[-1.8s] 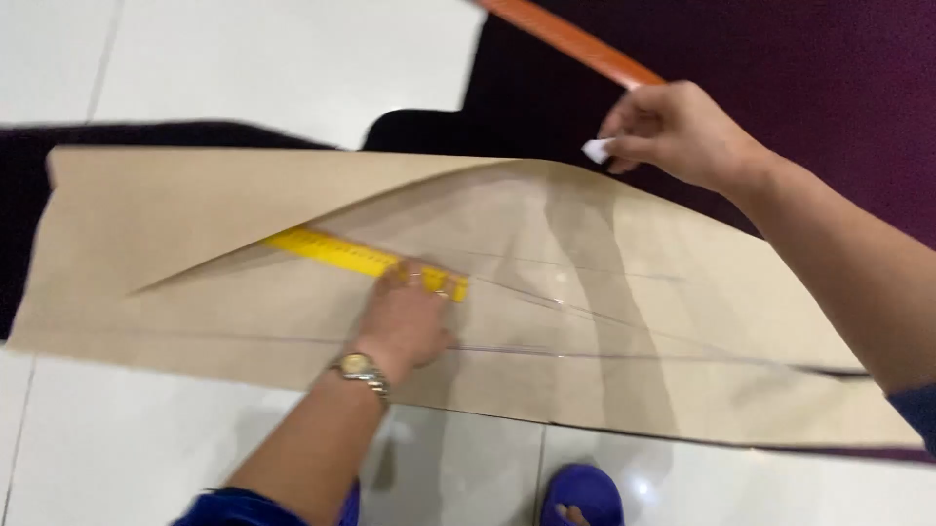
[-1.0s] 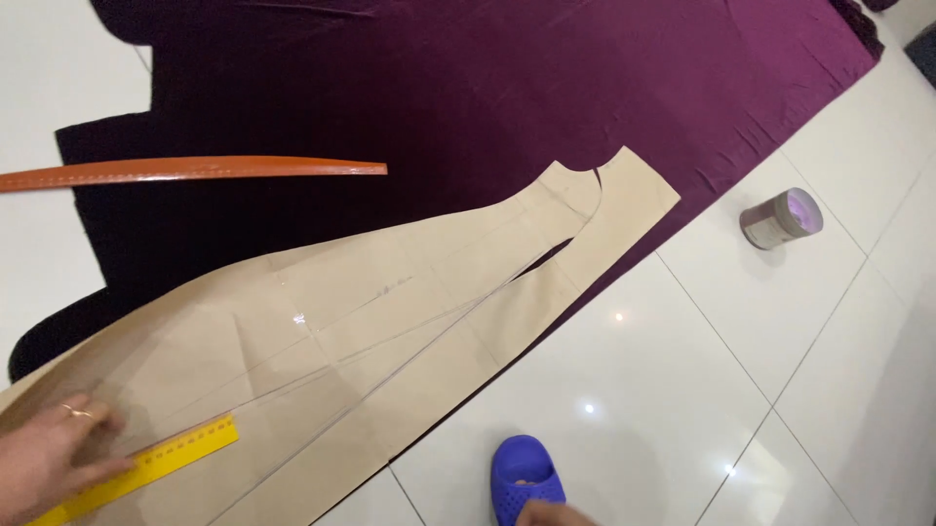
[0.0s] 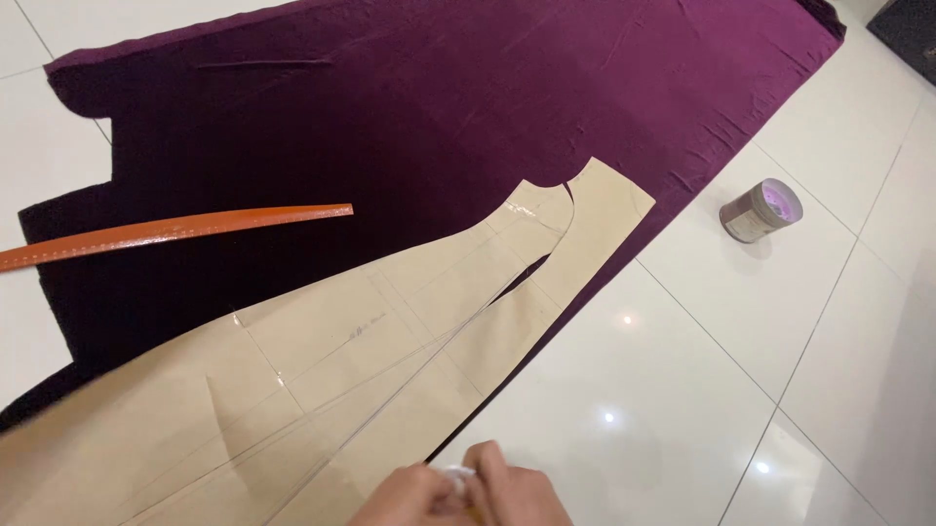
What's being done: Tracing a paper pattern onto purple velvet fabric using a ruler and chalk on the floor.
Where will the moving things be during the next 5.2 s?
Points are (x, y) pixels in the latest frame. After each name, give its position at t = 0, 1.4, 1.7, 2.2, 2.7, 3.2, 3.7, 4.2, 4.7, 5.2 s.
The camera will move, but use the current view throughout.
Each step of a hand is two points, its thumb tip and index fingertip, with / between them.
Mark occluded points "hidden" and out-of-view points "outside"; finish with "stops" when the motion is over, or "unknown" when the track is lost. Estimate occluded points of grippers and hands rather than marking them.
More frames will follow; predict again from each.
yellow straight ruler: (475, 516) hidden (606, 423) (490, 429) (344, 434) (309, 400) (299, 384) (301, 392) (363, 353) (370, 353)
white tailor's chalk: (459, 473) hidden (730, 480) (615, 409) (473, 331) (478, 285) (482, 268) (485, 277) (532, 270) (535, 270)
beige paper pattern: (256, 416) (212, 451) (222, 385) (35, 196) outside stops
left hand: (447, 519)/outside (159, 356)/(157, 353) (108, 285)/(112, 292) (176, 294)/(178, 287) (148, 514)/(168, 497) (70, 495)/(70, 499) (66, 516)/(66, 510) outside (122, 468)/(126, 471) (127, 470)/(135, 475)

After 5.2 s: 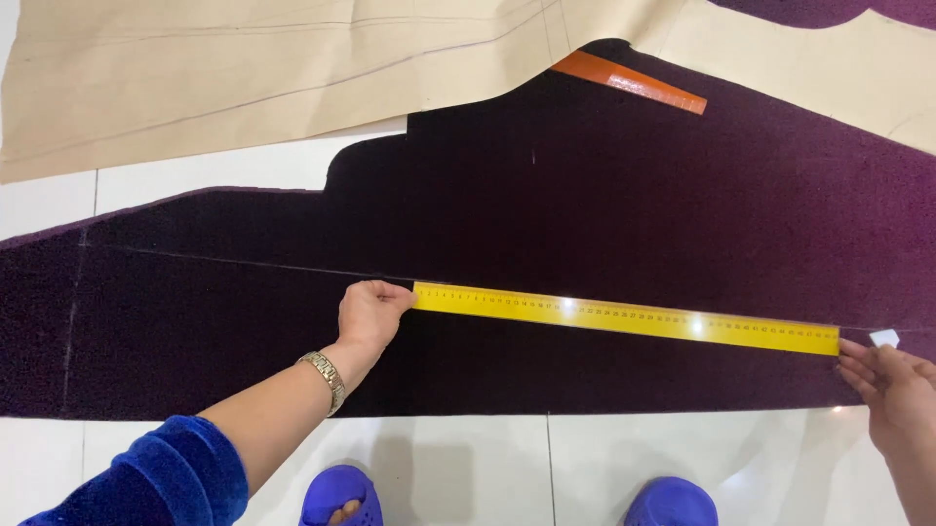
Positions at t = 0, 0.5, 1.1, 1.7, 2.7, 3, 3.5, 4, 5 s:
yellow straight ruler: (622, 319) (616, 315) (609, 303) (595, 305) (594, 304) (606, 304) (640, 317) (642, 316) (580, 283)
white tailor's chalk: (883, 339) (876, 335) (872, 302) (845, 304) (850, 304) (862, 311) (886, 343) (900, 336) (437, 233)
left hand: (406, 300)/(408, 306) (408, 298)/(408, 303) (410, 304)/(409, 309) (401, 309)/(399, 314) (399, 308)/(398, 313) (408, 304)/(406, 305) (427, 295)/(428, 300) (428, 293)/(422, 291) (489, 334)/(482, 279)
right hand: (896, 353)/(883, 347) (886, 351)/(878, 349) (881, 314)/(885, 312) (855, 311)/(847, 311) (862, 310)/(852, 313) (874, 321)/(865, 320) (900, 352)/(887, 351) (899, 342)/(900, 341) (446, 238)/(445, 235)

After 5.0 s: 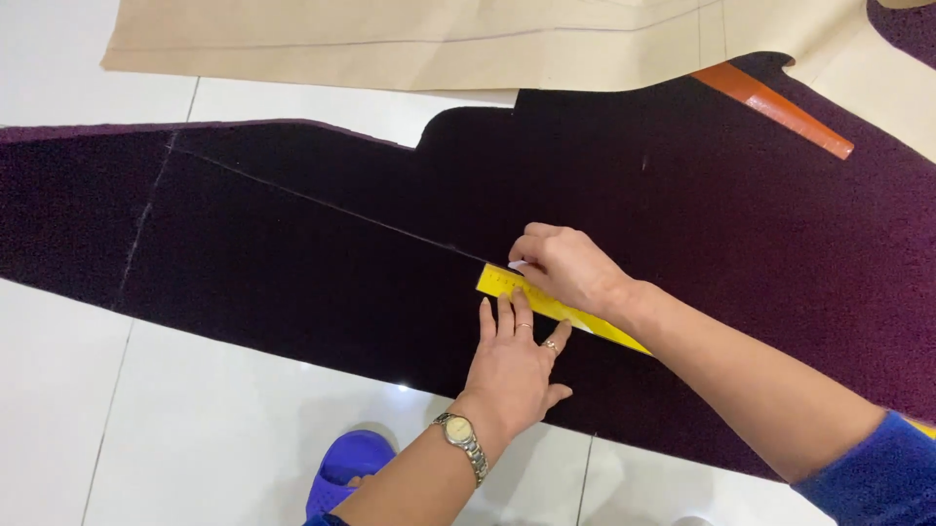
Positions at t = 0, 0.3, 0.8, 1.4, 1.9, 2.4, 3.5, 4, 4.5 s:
yellow straight ruler: (680, 351) (687, 344) (691, 349) (705, 354) (691, 356) (673, 350) (678, 385) (831, 419) (874, 371)
white tailor's chalk: (518, 264) (507, 267) (601, 297) (723, 336) (858, 384) outside outside outside (931, 452)
left hand: (566, 389)/(560, 323) (577, 397)/(577, 324) (582, 399)/(588, 319) (718, 440)/(724, 370) (731, 398)/(758, 380) (750, 435)/(750, 366) (691, 382)/(703, 367) (846, 427)/(841, 421) (875, 367)/(860, 362)
right hand: (527, 273)/(526, 269) (520, 280)/(517, 271) (689, 332)/(683, 330) (740, 348)/(740, 345) (884, 395)/(879, 396) outside outside outside outside/(927, 458)

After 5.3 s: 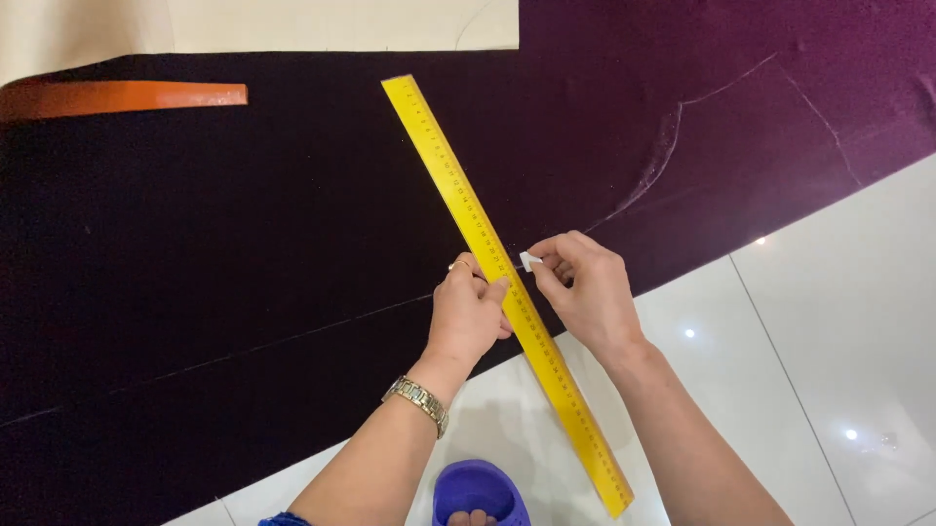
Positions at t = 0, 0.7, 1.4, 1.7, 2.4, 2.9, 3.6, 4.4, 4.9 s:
yellow straight ruler: (505, 288) (504, 292) (539, 290) (543, 289) (579, 265) (656, 256) (643, 252) (631, 282) (677, 283)
white tailor's chalk: (529, 262) (569, 295) (557, 246) (554, 248) (637, 326) (680, 305) (665, 220) (687, 319) (715, 378)
left hand: (499, 281)/(487, 273) (505, 286)/(491, 278) (536, 279)/(524, 269) (540, 283)/(525, 269) (578, 269)/(571, 258) (657, 254)/(652, 257) (649, 253)/(637, 257) (624, 277)/(619, 277) (544, 313)/(550, 285)
right hand: (538, 272)/(533, 259) (582, 303)/(574, 289) (568, 258)/(561, 243) (563, 260)/(558, 247) (643, 327)/(639, 330) (690, 314)/(684, 315) (674, 231)/(668, 218) (695, 322)/(686, 322) (721, 396)/(724, 392)

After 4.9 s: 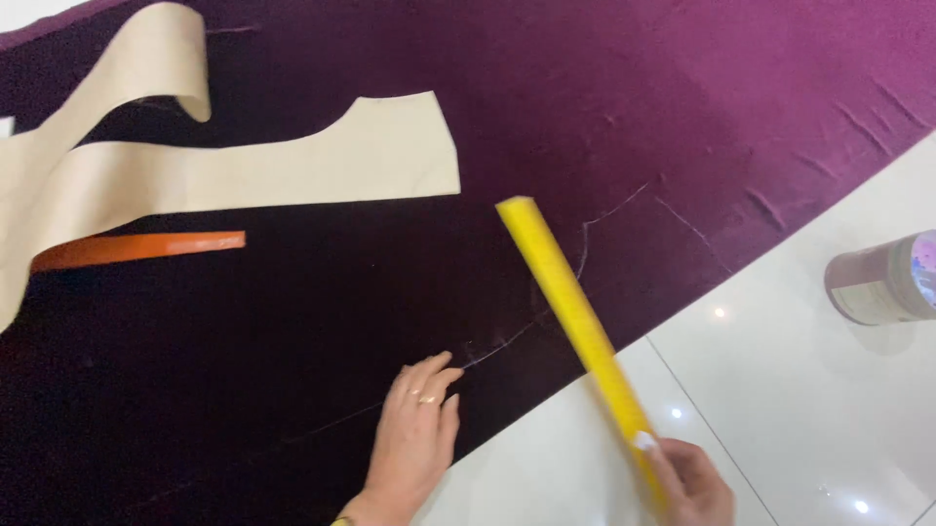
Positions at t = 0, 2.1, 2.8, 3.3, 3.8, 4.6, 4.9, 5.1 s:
yellow straight ruler: (592, 351) outside hidden hidden hidden outside outside outside
white tailor's chalk: (643, 440) hidden hidden hidden outside outside outside outside
left hand: (453, 402)/(456, 375) outside unknown

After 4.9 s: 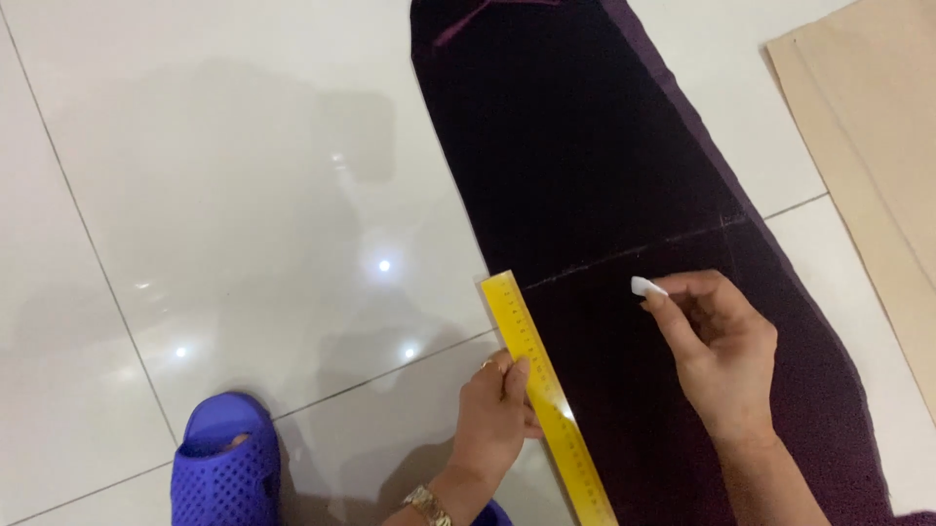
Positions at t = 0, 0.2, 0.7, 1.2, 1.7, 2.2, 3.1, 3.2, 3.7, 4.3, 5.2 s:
yellow straight ruler: (565, 446) (554, 445) (551, 450) (551, 447) (553, 446) (556, 448) (599, 424) (599, 425) (600, 427) (602, 429) (688, 434)
white tailor's chalk: (645, 286) (617, 263) (567, 244) (537, 239) (485, 265) (477, 280) (577, 228) (575, 230) (558, 235) (519, 259) (703, 222)
left hand: (524, 367)/(534, 365) (513, 368)/(524, 367) (512, 371)/(525, 372) (508, 370)/(521, 369) (508, 367)/(521, 374) (514, 370)/(527, 382) (556, 349)/(571, 364) (555, 350)/(570, 366) (558, 348)/(572, 364) (556, 350)/(562, 371) (646, 344)/(632, 344)
right hand: (651, 304)/(656, 292) (624, 276)/(628, 264) (574, 256)/(577, 246) (547, 247)/(542, 241) (500, 266)/(486, 260) (491, 279)/(481, 277) (589, 239)/(579, 227) (587, 241)/(578, 230) (571, 240)/(563, 232) (532, 260)/(527, 261) (713, 236)/(709, 215)

